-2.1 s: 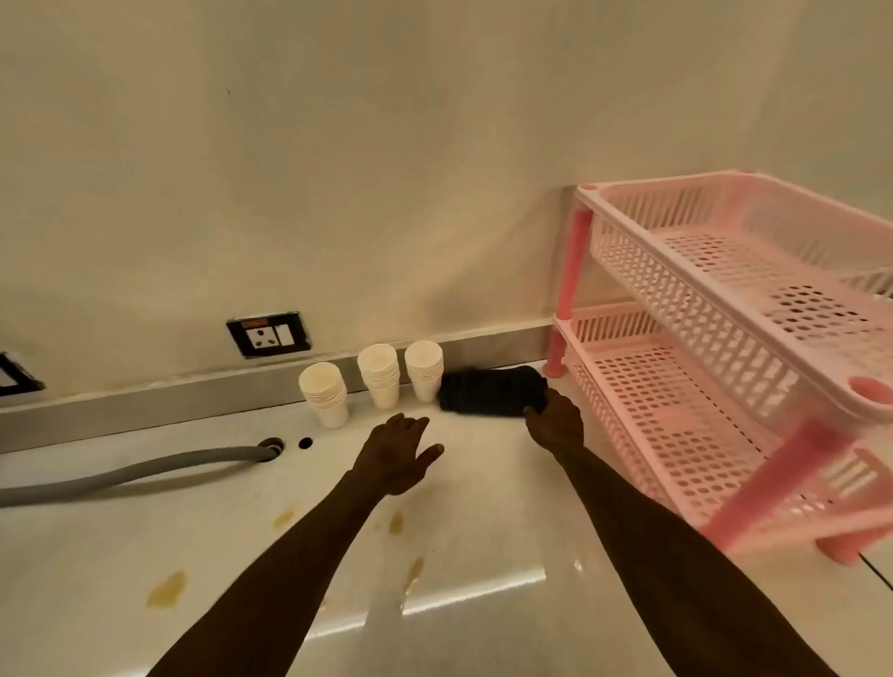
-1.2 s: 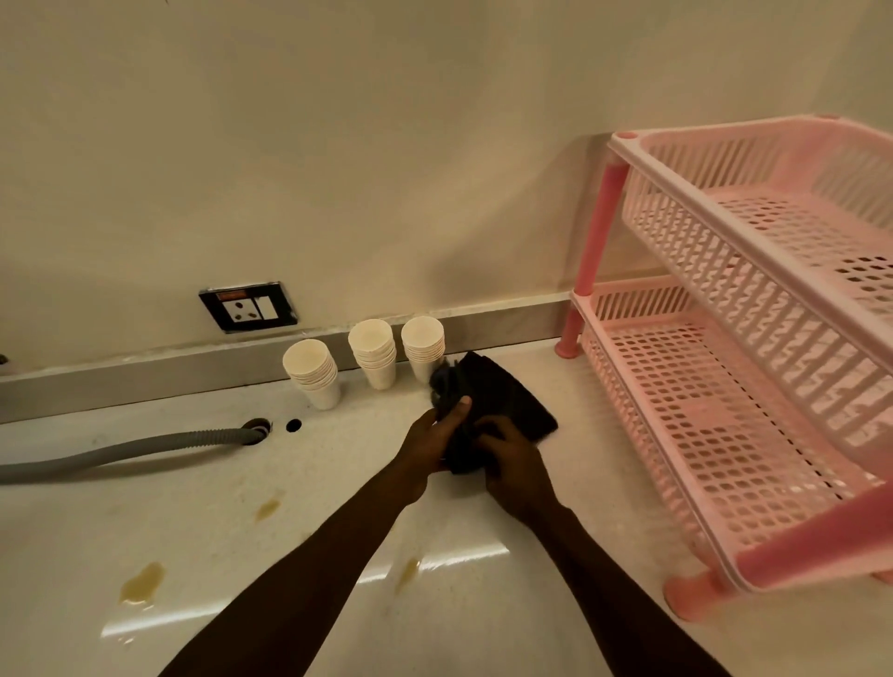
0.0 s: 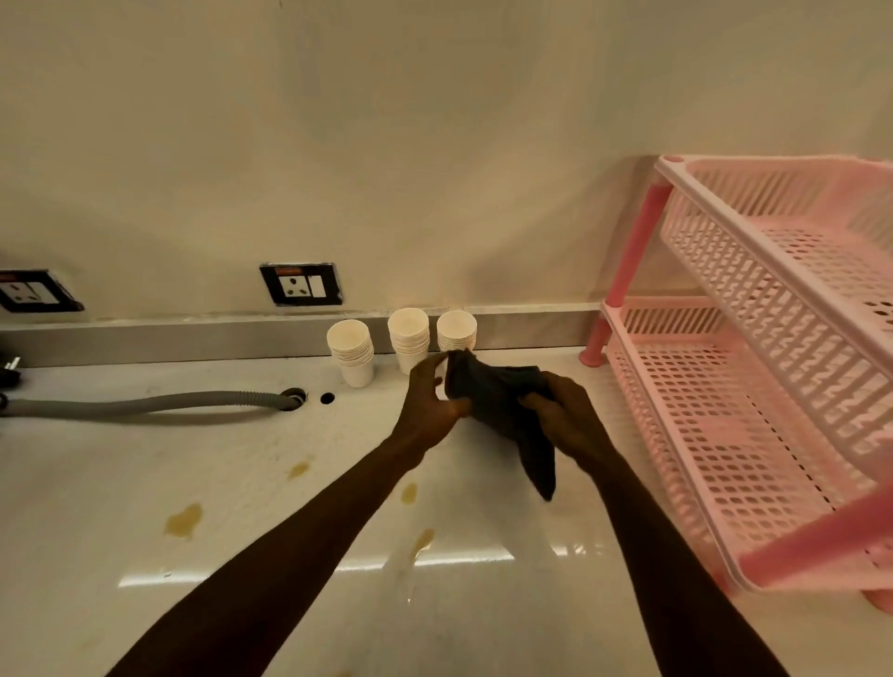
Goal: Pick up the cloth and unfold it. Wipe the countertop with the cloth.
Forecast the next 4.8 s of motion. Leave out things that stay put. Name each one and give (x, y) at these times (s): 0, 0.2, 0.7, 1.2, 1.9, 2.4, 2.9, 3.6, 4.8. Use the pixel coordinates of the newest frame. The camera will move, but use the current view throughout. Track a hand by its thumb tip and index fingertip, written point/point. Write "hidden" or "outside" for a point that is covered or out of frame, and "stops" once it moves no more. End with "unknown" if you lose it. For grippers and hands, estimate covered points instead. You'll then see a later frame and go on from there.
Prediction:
dark cloth: (505, 406) (514, 487) (487, 603) (455, 557) (481, 551) outside (371, 569) (309, 499) (235, 670)
left hand: (472, 404)/(445, 355) (483, 499)/(488, 402) (455, 610)/(447, 559) (287, 555)/(274, 529) (77, 636)/(58, 607) (71, 632)/(67, 592) (73, 589)/(68, 549) (52, 587)/(68, 541) (49, 590)/(68, 537)
right hand: (522, 398)/(518, 383) (502, 424)/(491, 414) (490, 511)/(475, 483) (399, 568)/(467, 505) (451, 549)/(457, 506) outside/(347, 640) (331, 565)/(354, 518) (280, 493)/(285, 460) outside/(251, 589)

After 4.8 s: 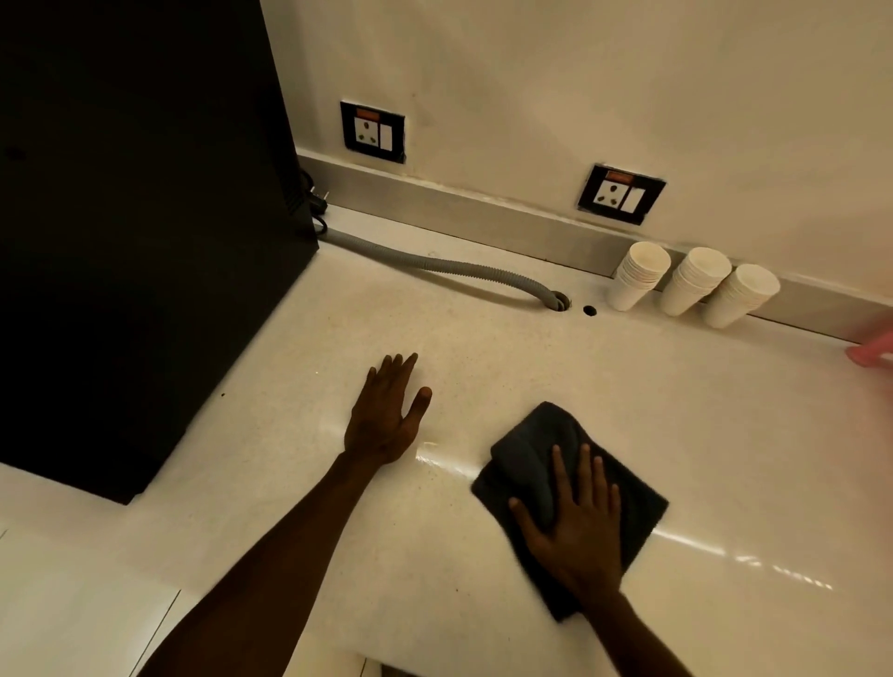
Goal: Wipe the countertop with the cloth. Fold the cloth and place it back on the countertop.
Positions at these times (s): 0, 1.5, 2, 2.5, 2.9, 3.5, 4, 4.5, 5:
dark cloth: (565, 503) (528, 508) (480, 596) (582, 578) (608, 582) (643, 553) (824, 518) (827, 568) (862, 425)
left hand: (424, 390)/(412, 355) (443, 456)/(430, 408) (435, 446)/(434, 415) (568, 540)/(569, 509) (614, 539)/(607, 478) (609, 495)/(609, 431) (701, 438)/(741, 360) (698, 464)/(736, 489) (809, 386)/(785, 345)
right hand: (517, 496)/(561, 448) (499, 513)/(499, 464) (489, 575)/(480, 551) (679, 546)/(578, 514) (650, 565)/(623, 539) (704, 577)/(673, 539) outside outside outside

